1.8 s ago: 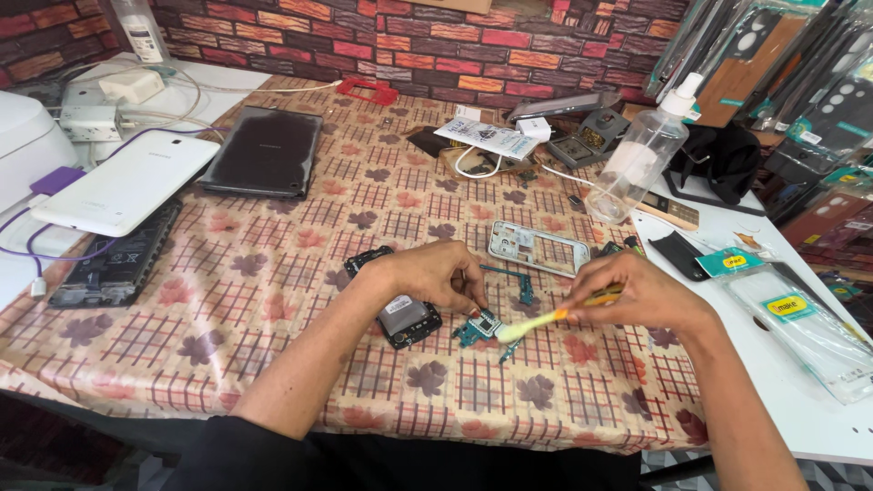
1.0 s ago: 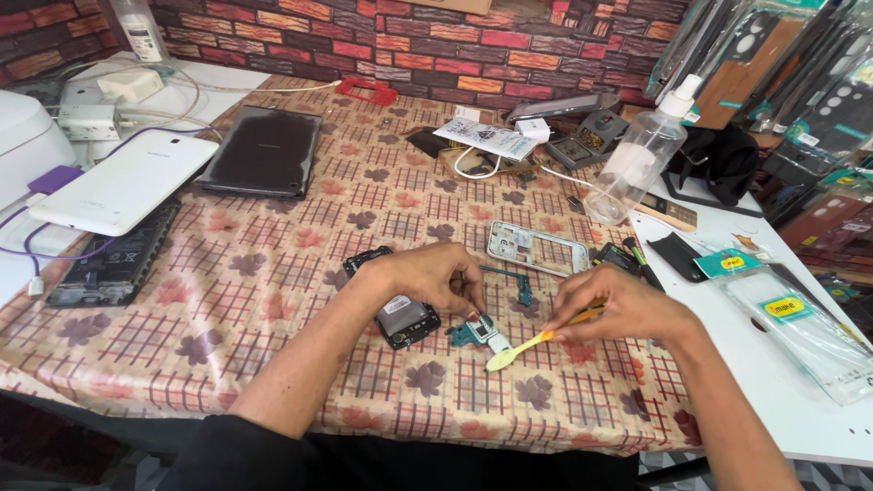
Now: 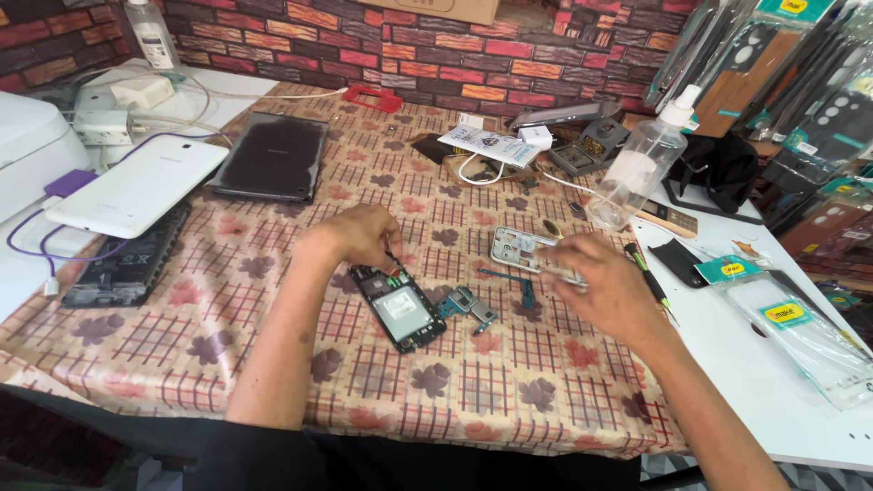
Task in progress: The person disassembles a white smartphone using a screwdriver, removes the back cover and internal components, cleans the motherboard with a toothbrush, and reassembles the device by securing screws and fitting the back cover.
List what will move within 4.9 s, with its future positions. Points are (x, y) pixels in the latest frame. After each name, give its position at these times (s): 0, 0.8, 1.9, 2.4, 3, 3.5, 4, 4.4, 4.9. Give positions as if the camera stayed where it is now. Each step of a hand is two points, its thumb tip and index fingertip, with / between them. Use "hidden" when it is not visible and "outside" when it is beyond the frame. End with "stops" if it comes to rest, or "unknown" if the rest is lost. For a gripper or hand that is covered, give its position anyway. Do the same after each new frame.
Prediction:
teal phone motherboard: (468, 308) (489, 291) (443, 312) (445, 317) (462, 313) (453, 293) (450, 283) stops
black phone chassis: (396, 303) (470, 346) (468, 352) (467, 352) (470, 347) (466, 326) (467, 311) stops
blue sub-board with flex cable: (525, 289) (525, 289) (525, 289) (525, 289) (525, 289) (512, 282) (520, 303) (512, 315) (505, 318)
left hand: (386, 277)/(388, 253) (468, 287)/(473, 272) (424, 295)/(441, 289) (431, 312)/(443, 296) (434, 338)/(478, 298) (436, 327)/(465, 285) (439, 319)/(457, 270) stops
right hand: (544, 279)/(541, 255) (502, 308)/(488, 280) (461, 333)/(450, 318) (467, 331)/(457, 321) (532, 281)/(527, 259) (515, 283)/(511, 273) (513, 292)/(514, 285) (510, 297)/(503, 288) (514, 299)/(507, 291)

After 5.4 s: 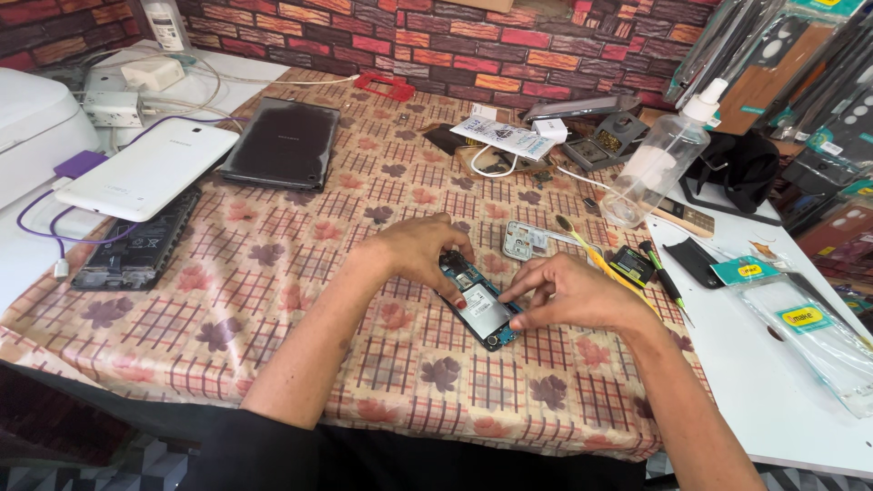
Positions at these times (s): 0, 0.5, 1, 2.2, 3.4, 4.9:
teal phone motherboard: (461, 276) (460, 274) (464, 276) (469, 294) hidden hidden
black phone chassis: (479, 301) (478, 303) (479, 304) (484, 323) (487, 330) (501, 370)
white phone back frame: (543, 245) (543, 245) (543, 245) (554, 210) (500, 316) (515, 357)
blue sub-board with flex cable: (505, 329) (505, 329) (507, 330) (513, 358) hidden hidden
left hand: (454, 310)/(465, 261) (456, 302)/(466, 267) (455, 301)/(468, 267) (474, 252)/(491, 211) (462, 294)/(470, 263) (443, 328)/(466, 297)
right hand: (519, 329)/(505, 304) (521, 340)/(496, 301) (527, 341)/(488, 288) (569, 214)/(566, 211) (508, 295)/(484, 257) (497, 328)/(493, 298)

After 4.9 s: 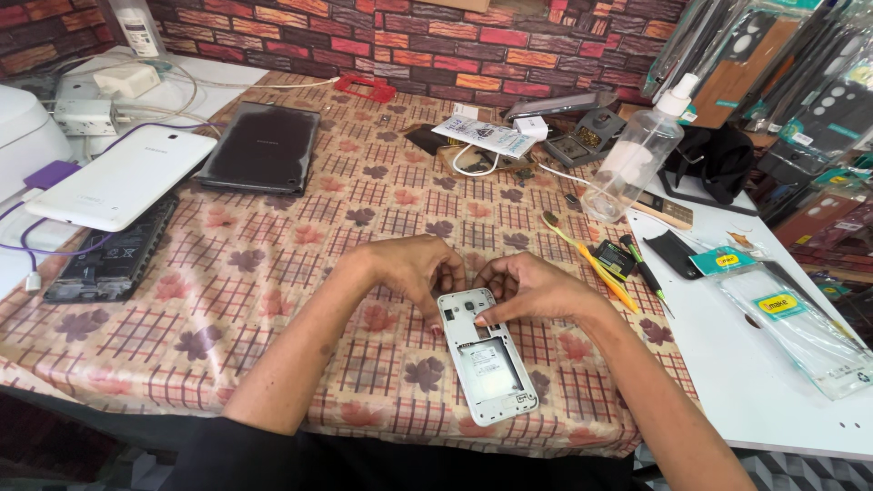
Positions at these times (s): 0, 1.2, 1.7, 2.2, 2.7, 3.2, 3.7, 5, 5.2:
black phone chassis: (487, 367) (474, 361) (467, 327) (469, 250) (492, 226) (491, 227) (507, 204) stops
white phone back frame: (487, 355) (476, 346) (468, 317) (474, 242) (495, 221) (491, 222) (507, 202) stops
left hand: (429, 328)/(451, 296) (450, 316)/(429, 286) (440, 273)/(433, 257) (441, 237)/(446, 234) (476, 231)/(478, 205) (471, 234)/(469, 215) (465, 238)/(469, 205) (455, 200)/(466, 191) (453, 202)/(462, 190)
right hand: (482, 326)/(478, 296) (495, 391)/(459, 279) (489, 384)/(440, 260) (497, 254)/(485, 231) (513, 224)/(511, 217) (517, 217)/(514, 214) (545, 202)/(538, 191) (537, 208)/(534, 194) (534, 208)/(531, 189)

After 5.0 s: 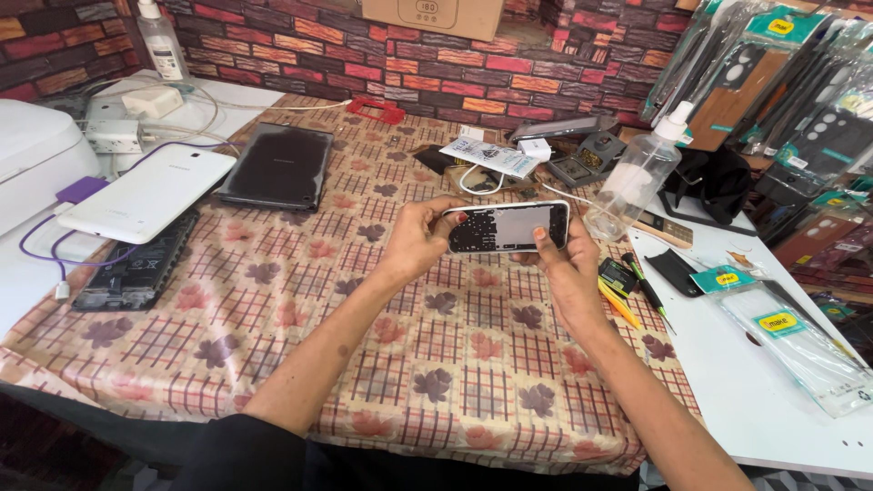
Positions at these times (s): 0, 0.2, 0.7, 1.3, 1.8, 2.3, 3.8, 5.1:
black phone chassis: (506, 228) (505, 226) (494, 283) (481, 353) (492, 338) (497, 339) (508, 351) (508, 350)
white phone back frame: (506, 226) (505, 224) (490, 273) (474, 346) (485, 331) (493, 332) (504, 342) (504, 343)
green and black screwdriver: (648, 291) (648, 291) (648, 291) (648, 291) (638, 278) (578, 241) (528, 236) (525, 243)
left hand: (460, 218)/(470, 209) (457, 220)/(466, 209) (469, 281)/(479, 272) (461, 341)/(483, 306) (479, 319)/(473, 285) (442, 341)/(484, 295) (464, 328)/(501, 251) (464, 279)/(482, 274)
right hand: (539, 227)/(535, 214) (536, 226)/(533, 209) (503, 299)/(493, 275) (528, 313)/(505, 284) (638, 299)/(639, 256) (575, 244)/(594, 186) (519, 244)/(550, 193) (525, 257)/(554, 211)

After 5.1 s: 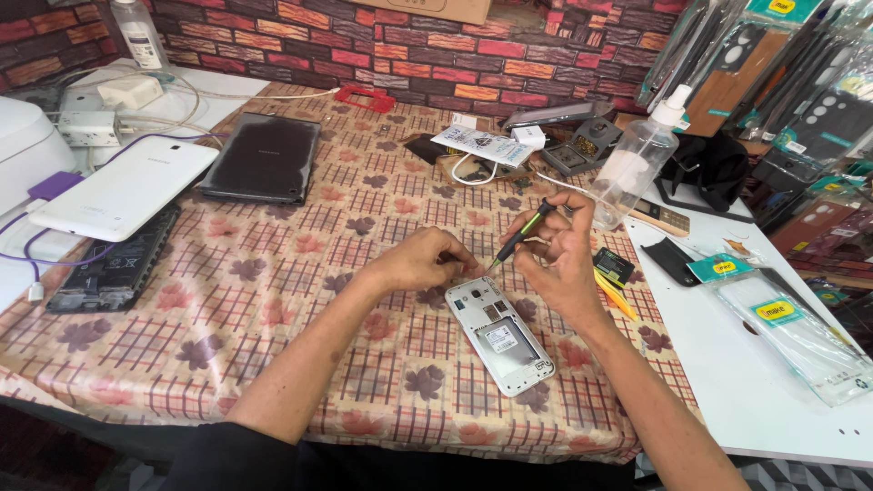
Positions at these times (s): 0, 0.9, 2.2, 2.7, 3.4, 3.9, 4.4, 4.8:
left hand: (458, 272)/(477, 266) (477, 286)/(483, 275) (477, 285)/(479, 277) (465, 282)/(480, 272) stops
right hand: (520, 249)/(550, 202) (523, 241)/(563, 201) (518, 245)/(557, 202) (518, 247)/(548, 201) (505, 242)/(527, 203) stops

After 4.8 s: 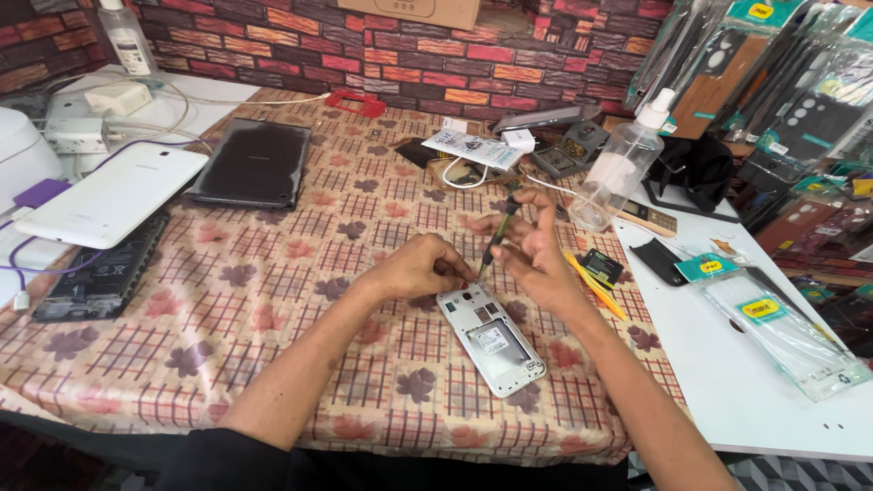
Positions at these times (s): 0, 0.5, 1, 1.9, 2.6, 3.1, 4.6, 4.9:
green and black screwdriver: (496, 237) (556, 247) (542, 263) (489, 249) stops
left hand: (457, 287)/(471, 277) (468, 308)/(475, 282) (446, 293)/(461, 280) (438, 301)/(473, 273) (441, 301)/(474, 277) stops
right hand: (491, 246)/(517, 204) (554, 250)/(566, 195) (542, 269)/(543, 219) (487, 248)/(517, 206) (483, 252)/(513, 208) (483, 251)/(513, 207) (477, 256)/(505, 200) (476, 257)/(507, 203)

